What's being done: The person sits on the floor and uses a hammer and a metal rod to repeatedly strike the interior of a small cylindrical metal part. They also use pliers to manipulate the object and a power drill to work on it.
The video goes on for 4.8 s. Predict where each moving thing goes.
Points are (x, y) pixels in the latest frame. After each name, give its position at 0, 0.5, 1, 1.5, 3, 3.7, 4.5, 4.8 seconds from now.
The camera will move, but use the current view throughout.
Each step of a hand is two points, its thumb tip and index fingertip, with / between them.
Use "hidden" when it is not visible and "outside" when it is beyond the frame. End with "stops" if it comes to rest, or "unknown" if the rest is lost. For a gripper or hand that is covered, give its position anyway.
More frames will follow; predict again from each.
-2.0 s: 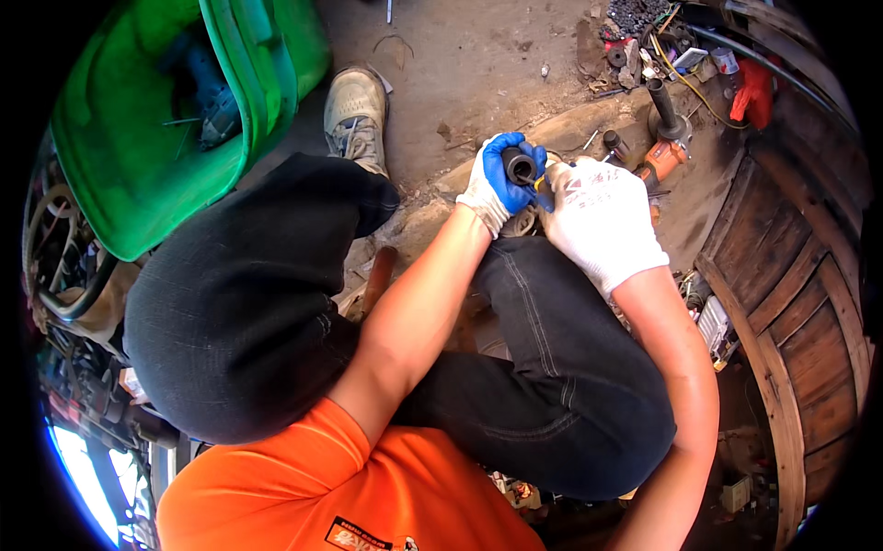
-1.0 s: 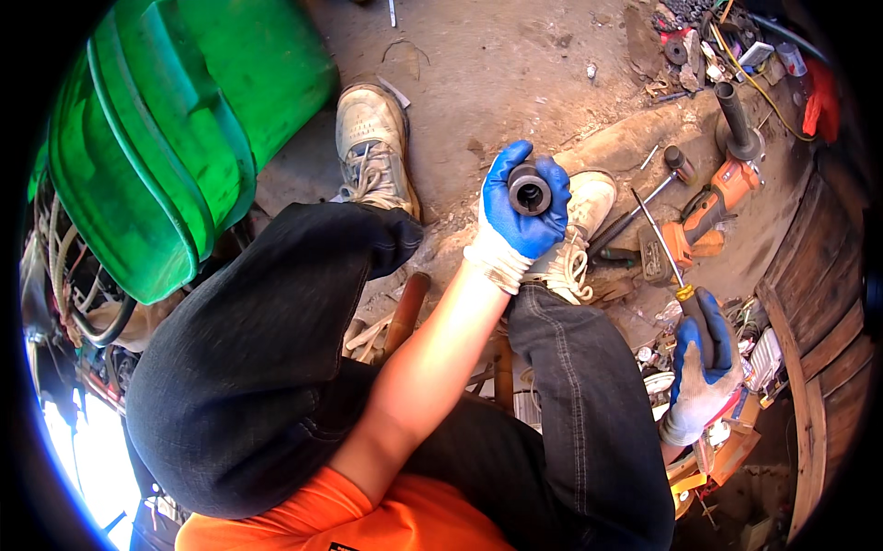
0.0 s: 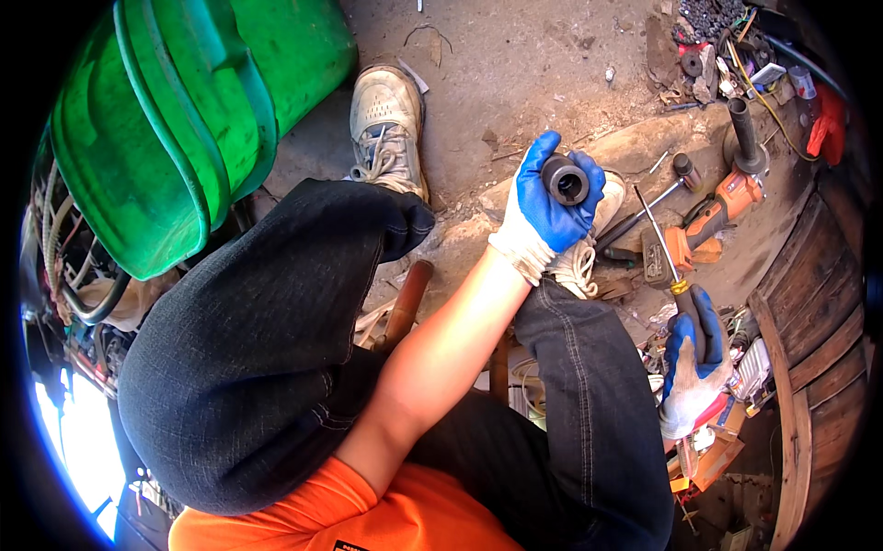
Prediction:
dark cylindrical metal part: (566, 182) (566, 185) (555, 190) (545, 164) (608, 149) (610, 158) (616, 159) (617, 161)
yellow and black screwdriver: (677, 282) (674, 283) (668, 285) (677, 278) hidden (708, 273) stops
long thin metal rod: hidden hidden hidden hidden (737, 267) (691, 267) (696, 254) (689, 245)
left hand: (547, 138)/(569, 152) (551, 139)/(570, 156) (547, 152)/(562, 160) (563, 190)/(559, 138) (633, 169)/(619, 123) (628, 172)/(620, 132) stops
right hand: (683, 324)/(697, 297) (678, 328)/(695, 298) (670, 330)/(688, 299) (676, 314)/(690, 291) (718, 272)/(712, 275) (707, 333)/(726, 324) (698, 329)/(730, 310) (697, 313)/(726, 286)

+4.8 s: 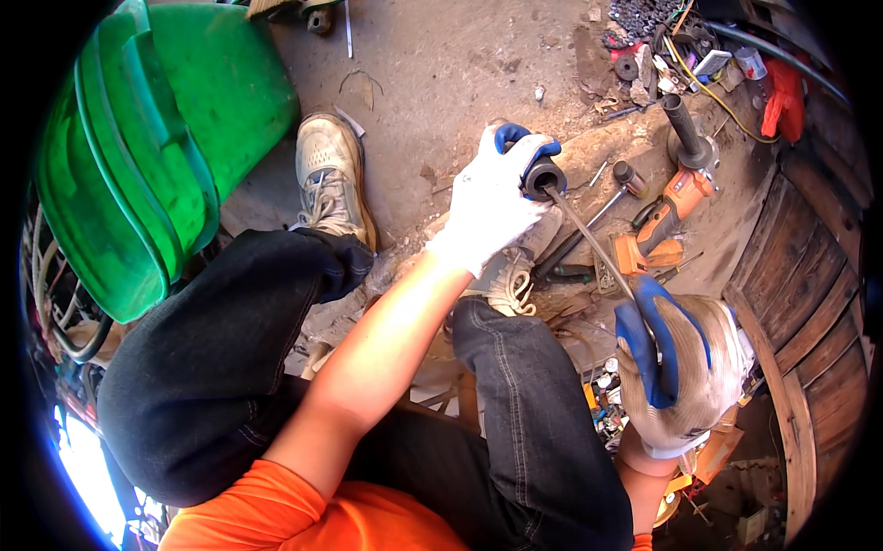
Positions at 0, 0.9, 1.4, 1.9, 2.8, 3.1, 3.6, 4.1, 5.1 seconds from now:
dark cylindrical metal part: (545, 180) (548, 182) (549, 179) (533, 154) (540, 160) (544, 158) (543, 165) (537, 172) (546, 175)
long thin metal rod: (603, 258) (581, 229) (589, 221) (565, 166) (563, 163) (572, 173) (579, 178) (574, 209) (605, 259)
wooden-handled sledge hammer: hidden hidden hidden hidden (651, 388) (698, 491) (744, 426) (670, 284) (706, 399)
left hand: (559, 193)/(547, 150) (564, 198)/(553, 148) (558, 185)/(566, 147) (548, 174)/(565, 151) (551, 179)/(560, 154) (553, 183)/(566, 157) (557, 181)/(567, 146) (559, 194)/(547, 139) (573, 186)/(555, 151)
right hand: (621, 325)/(648, 294) (599, 306)/(624, 262) (603, 274)/(627, 230) (737, 310)/(731, 249) (615, 373)/(631, 354) (639, 386)/(692, 367) (678, 344)/(698, 310) (592, 258)/(626, 224) (620, 305)/(639, 285)

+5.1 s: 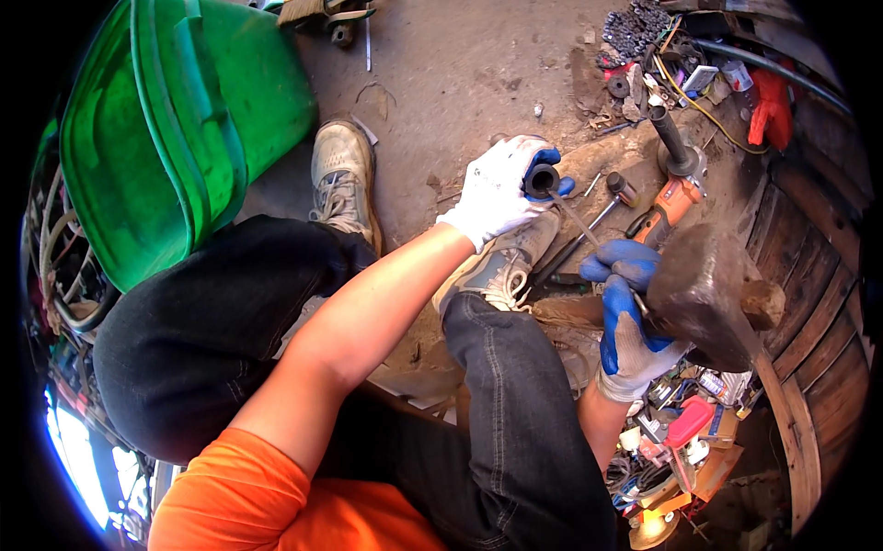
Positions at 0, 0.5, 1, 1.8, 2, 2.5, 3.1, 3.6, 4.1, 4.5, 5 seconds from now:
dark cylindrical metal part: (542, 180) (540, 177) (523, 175) (503, 168) (503, 169) (516, 178) (522, 181) (522, 183) (526, 179) (518, 173) (518, 170)
yellow and black screwdriver: (667, 289) (667, 289) (667, 289) (664, 282) (664, 282) (664, 278) (582, 225) (579, 223) (692, 263) (661, 305) (662, 276)
long thin metal rod: (593, 241) (641, 250) hidden hidden hidden hidden hidden hidden hidden hidden hidden
wooden-handled sledge hammer: (683, 300) (714, 305) (623, 220) (598, 236) stops
left hand: (567, 191)/(551, 159) (564, 191)/(549, 156) (550, 189)/(542, 153) (535, 183)/(527, 151) (535, 184)/(528, 151) (544, 192)/(535, 163) (548, 191)/(540, 163) (546, 192)/(539, 166) (552, 191)/(542, 163) (546, 185)/(538, 159) (548, 184)/(538, 159)
right hand: (610, 284)/(625, 262) (671, 277)/(674, 261) (587, 232)/(593, 242) (658, 283)/(654, 289) (647, 282)/(649, 291) (675, 324)/(694, 297) (591, 262)/(609, 230) (582, 254)/(596, 228) (707, 312)/(704, 285) (665, 307)/(662, 306) (548, 255)/(569, 233)

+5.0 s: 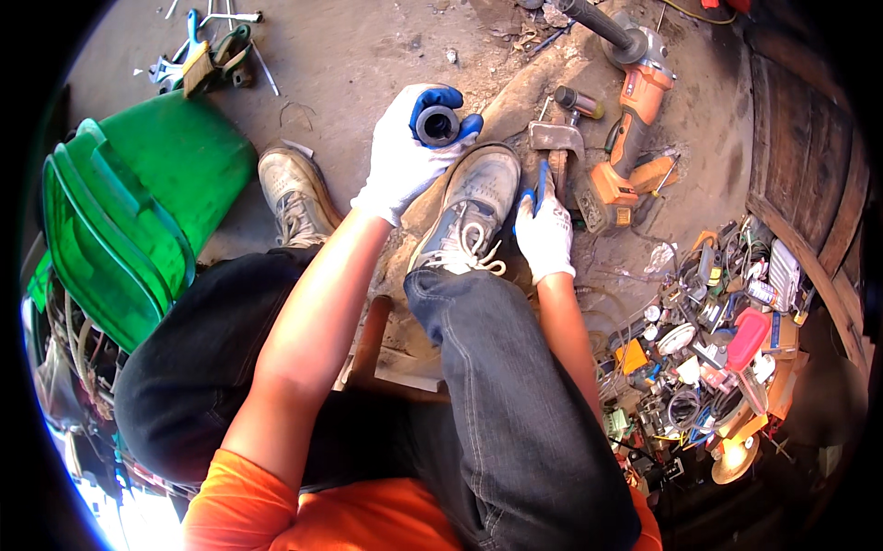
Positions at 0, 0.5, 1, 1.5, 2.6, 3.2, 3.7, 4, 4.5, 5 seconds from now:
dark cylindrical metal part: (437, 125) (443, 125) (438, 123) (434, 125) (439, 129) (448, 134) (453, 136) stops
long thin metal rod: hidden hidden hidden hidden hidden (512, 195) (587, 129) (546, 124) (591, 153) (499, 183)
left hand: (475, 127)/(454, 105) (483, 127)/(458, 105) (477, 126)/(455, 102) (472, 127)/(452, 104) (476, 138)/(454, 104) (489, 145)/(463, 111) stops
right hand: (526, 201)/(543, 169) (531, 193)/(554, 167) (511, 237)/(530, 235) (505, 240)/(530, 218) (523, 200)/(538, 203) (564, 257)/(585, 215) (645, 176)/(651, 154) (602, 136)/(597, 132) (655, 205)/(662, 179) (550, 239)/(560, 197)

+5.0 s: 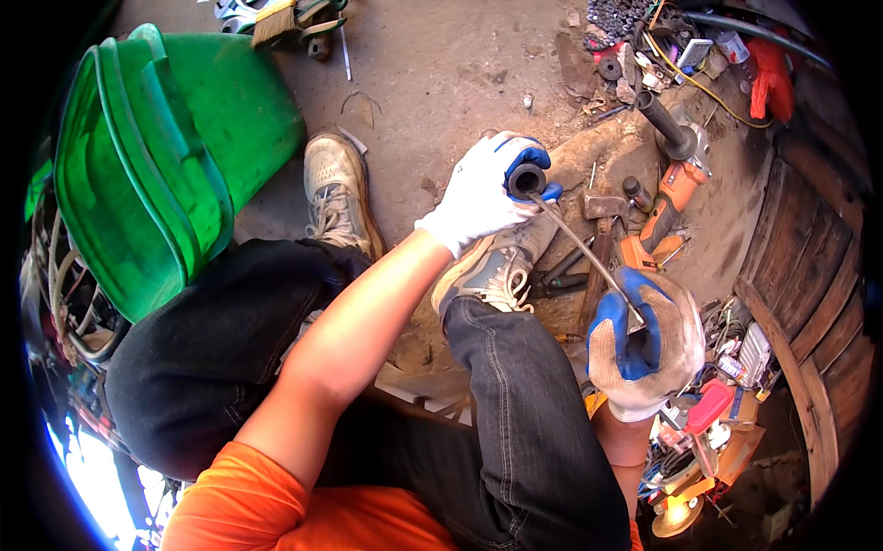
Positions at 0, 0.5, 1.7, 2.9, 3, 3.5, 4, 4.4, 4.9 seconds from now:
dark cylindrical metal part: (526, 182) (531, 186) (542, 183) hidden hidden (509, 188) (524, 178) (533, 175) (535, 178)
long thin metal rod: (586, 252) (567, 241) (556, 211) hidden hidden (480, 217) (541, 192) (560, 187) (564, 191)
wooden-handled sledge hammer: (603, 237) (603, 237) (603, 237) (603, 237) (603, 237) (589, 230) (641, 248) (679, 299) (698, 332)
left hand: (551, 196)/(539, 162) (546, 205)/(543, 163) (551, 199)/(548, 159) (532, 204)/(552, 182) (531, 201)/(547, 176) (529, 187)/(540, 169) (537, 192)/(546, 170) (538, 192)/(555, 167) (539, 194)/(555, 168)
right hand: (613, 306)/(633, 278) (576, 289)/(596, 254) (585, 256)/(594, 220) (528, 272)/(555, 215) (534, 302)/(571, 232) (595, 275)/(623, 263) (620, 288)/(644, 274) (621, 391)/(655, 360) (613, 407)/(642, 388)

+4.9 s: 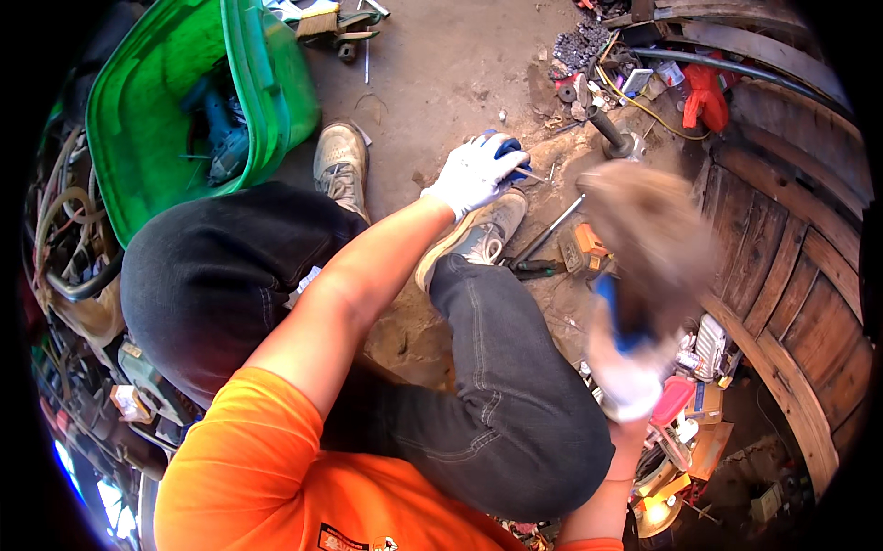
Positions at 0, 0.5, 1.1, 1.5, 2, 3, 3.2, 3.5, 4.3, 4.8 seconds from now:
long thin metal rod: (531, 176) (539, 176) (538, 185) (538, 187) (537, 185) (540, 184) (535, 189) (526, 191) (522, 207) (527, 170)
wooden-handled sledge hammer: (646, 255) (710, 285) (717, 313) (704, 272) (707, 280) (704, 285) (707, 311) (571, 226) (534, 221) (534, 221)
right hand: (593, 287)/(611, 265) (643, 319)/(688, 290) (646, 314)/(674, 290) (654, 308)/(682, 290) (683, 316)/(705, 307) (657, 305)/(679, 289) (653, 316)/(665, 301) (553, 239)/(552, 239) (546, 233)/(547, 228) (512, 273)/(514, 265)

